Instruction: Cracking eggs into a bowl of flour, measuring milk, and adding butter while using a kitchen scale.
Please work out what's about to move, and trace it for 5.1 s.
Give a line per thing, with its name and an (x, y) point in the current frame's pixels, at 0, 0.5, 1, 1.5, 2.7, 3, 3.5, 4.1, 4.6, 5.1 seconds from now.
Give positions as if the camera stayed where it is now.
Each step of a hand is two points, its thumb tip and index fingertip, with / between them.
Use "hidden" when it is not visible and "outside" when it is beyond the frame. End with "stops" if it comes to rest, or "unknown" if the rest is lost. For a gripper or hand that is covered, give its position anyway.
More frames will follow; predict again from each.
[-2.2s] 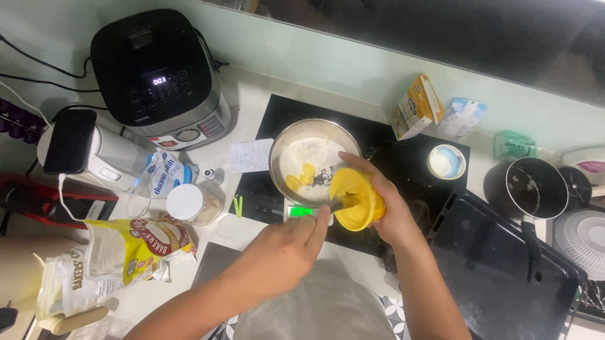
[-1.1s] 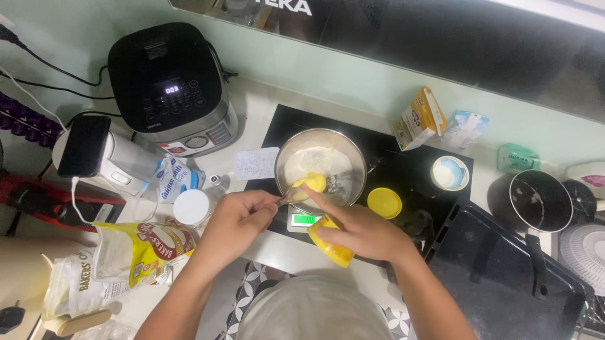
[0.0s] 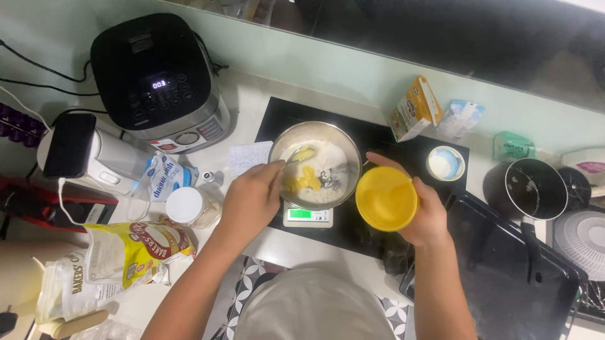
yellow butter tub: (387, 198) (374, 190) (368, 198) (360, 207) (383, 192) (339, 235) (347, 199) (375, 215) (396, 199) (389, 208)
metal spoon: (297, 157) (312, 175) (357, 207) (355, 225) (331, 193) (310, 175) (280, 176) (305, 167) (297, 159) (354, 184)
left hand: (280, 180)/(284, 163) (283, 200)/(291, 179) (321, 258)/(337, 215) (326, 277)/(341, 236) (309, 221)/(321, 211) (290, 203)/(298, 197) (269, 207)/(274, 198) (286, 190)/(295, 172) (277, 179)/(280, 168) (327, 203)/(332, 192)
right hand: (418, 178)/(374, 157) (414, 168)/(373, 146) (403, 185)/(370, 145) (406, 182)/(365, 151) (405, 186)/(402, 142) (328, 236)/(308, 180) (344, 207)/(315, 164) (359, 214)/(340, 166) (428, 173)/(387, 159) (375, 240)/(417, 165)

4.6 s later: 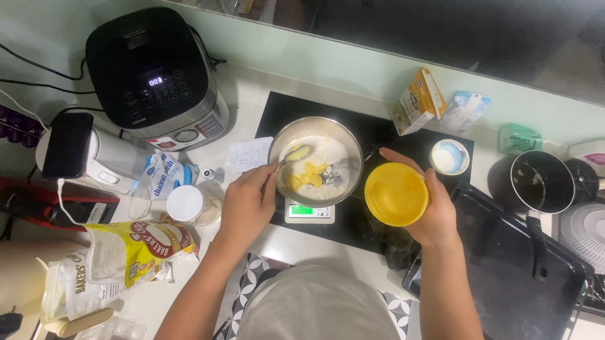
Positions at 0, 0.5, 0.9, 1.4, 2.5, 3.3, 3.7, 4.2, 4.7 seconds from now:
yellow butter tub: (396, 195) (387, 205) (408, 209) (426, 184) (442, 196) (444, 190) (421, 171) stops
metal spoon: (294, 155) (351, 181) (405, 212) (428, 173) (432, 178) (449, 182) (425, 171) hidden hidden
yellow tub lid: (384, 185) (384, 185) (384, 185) (402, 188) (536, 174) (536, 174) (432, 186) (406, 190) (417, 170)
left hand: (274, 176)/(277, 165) (325, 200)/(330, 189) (416, 190)/(407, 160) (398, 207)/(380, 176) (417, 210)/(434, 180) (419, 207)/(456, 184) (396, 205)/(394, 174) (391, 189)/(383, 164) (429, 198)/(437, 180)
right hand: (429, 168)/(387, 154) (375, 237)/(418, 160) (400, 236)/(438, 166) (416, 197)/(462, 162) (441, 213)/(481, 164) (435, 201)/(485, 163) (414, 181)/(439, 163) (421, 177)/(444, 164) (488, 198)/(486, 181)

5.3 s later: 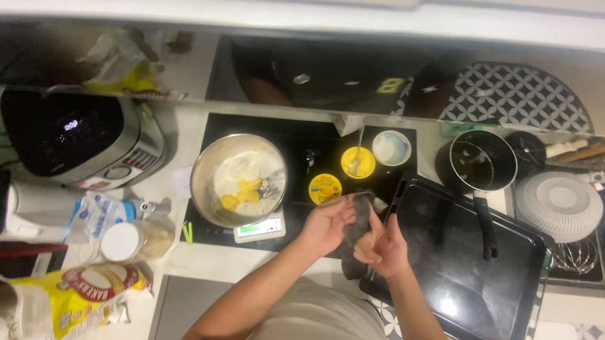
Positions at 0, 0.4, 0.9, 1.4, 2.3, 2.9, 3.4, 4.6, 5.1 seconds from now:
dark gray cloth: (358, 225) (352, 235) (351, 239) (354, 247) (343, 239) (319, 244) (319, 244) hidden hidden
left hand: (345, 200)/(350, 197) (351, 237)/(352, 239) (350, 229)/(352, 228) (348, 236)/(353, 234) (279, 272)/(266, 262) (276, 272)/(262, 264) (274, 273)/(260, 264) unknown
right hand: (398, 214)/(364, 207) (355, 236)/(349, 248) (351, 234)/(343, 237) (355, 242)/(347, 240) (342, 225)/(355, 220) (300, 191)/(301, 188) (296, 181)/(294, 181) unknown

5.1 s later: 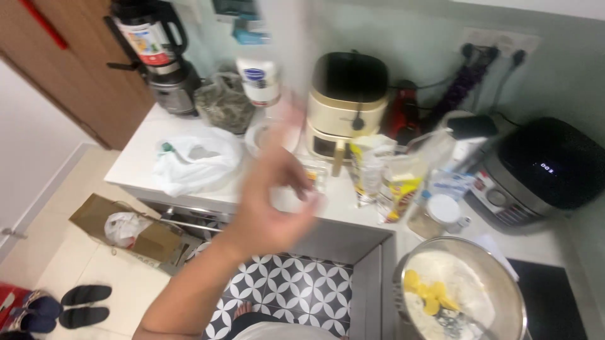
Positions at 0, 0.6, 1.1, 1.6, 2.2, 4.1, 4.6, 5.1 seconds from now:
steel mixing bowl with flour: hidden (254, 207) (211, 149) hidden hidden (192, 139) stops
white plastic bag: (197, 162) (187, 167) (92, 252) (12, 248) outside hidden hidden hidden
clear plastic egg carton: (313, 177) (313, 177) (313, 177) (313, 177) (313, 177) (313, 177) (313, 177) (296, 178)
white cabinet door: (295, 47) outside stops
left hand: (315, 200)/(293, 125) (176, 185)/(173, 171) (82, 279)/(75, 271) outside outside outside (141, 214)/(136, 219) (216, 147)/(213, 146)

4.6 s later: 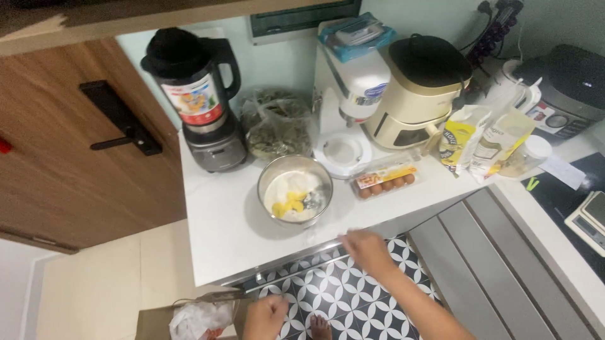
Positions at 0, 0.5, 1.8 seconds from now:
clear plastic egg carton: (387, 178) (385, 174) (382, 189)
left hand: (285, 300)/(281, 308) (377, 185)/(370, 186) (364, 196)/(367, 200)
right hand: (341, 239)/(346, 241) (400, 186)/(397, 161) (426, 181)/(423, 180)

